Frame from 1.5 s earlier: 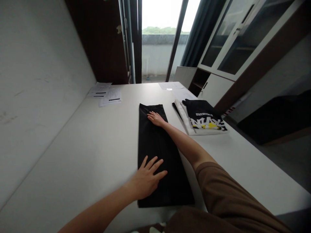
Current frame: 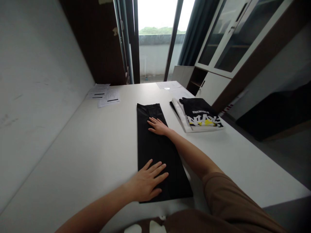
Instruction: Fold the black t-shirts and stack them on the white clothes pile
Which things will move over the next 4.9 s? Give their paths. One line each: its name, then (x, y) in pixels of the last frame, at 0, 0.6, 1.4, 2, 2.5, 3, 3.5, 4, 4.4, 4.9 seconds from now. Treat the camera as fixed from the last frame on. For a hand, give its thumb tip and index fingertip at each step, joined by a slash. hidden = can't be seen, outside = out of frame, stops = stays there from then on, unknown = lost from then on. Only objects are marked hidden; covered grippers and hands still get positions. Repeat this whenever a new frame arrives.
plain black garment: (157, 149) (157, 149) (159, 155) (160, 165) (155, 180) (147, 152) (145, 147) (146, 145) (145, 141) (145, 142)
left hand: (162, 192)/(170, 175) (160, 192)/(170, 176) (137, 191)/(152, 179) (133, 199)/(153, 199) (130, 175)/(139, 176) (129, 128)/(137, 129) (131, 129)/(132, 125) (129, 128)/(127, 121) (147, 142)/(145, 133) (139, 143)/(137, 134)
right hand: (149, 127)/(147, 120) (163, 138)/(157, 133) (175, 185)/(163, 168) (175, 196)/(162, 189) (166, 168)/(162, 168) (150, 127)/(149, 128) (153, 127)/(152, 120) (152, 121)/(151, 117) (153, 119)/(151, 115) (142, 136)/(139, 130)

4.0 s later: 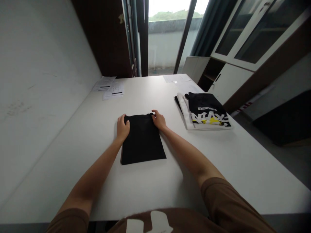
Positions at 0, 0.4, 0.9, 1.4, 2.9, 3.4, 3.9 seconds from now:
plain black garment: (142, 138) (142, 134) (141, 135) (141, 135) (145, 138) (170, 131) (214, 104)
left hand: (129, 121)/(127, 114) (145, 136)/(144, 127) (138, 136)/(136, 128) (145, 142)/(144, 131) (131, 129)/(126, 120) (152, 125)/(150, 113) (193, 106)/(192, 97)
right hand: (153, 116)/(152, 111) (154, 113)/(152, 110) (141, 130)/(139, 124) (142, 128)/(139, 122) (153, 128)/(147, 121) (175, 118)/(170, 109) (221, 93)/(221, 88)

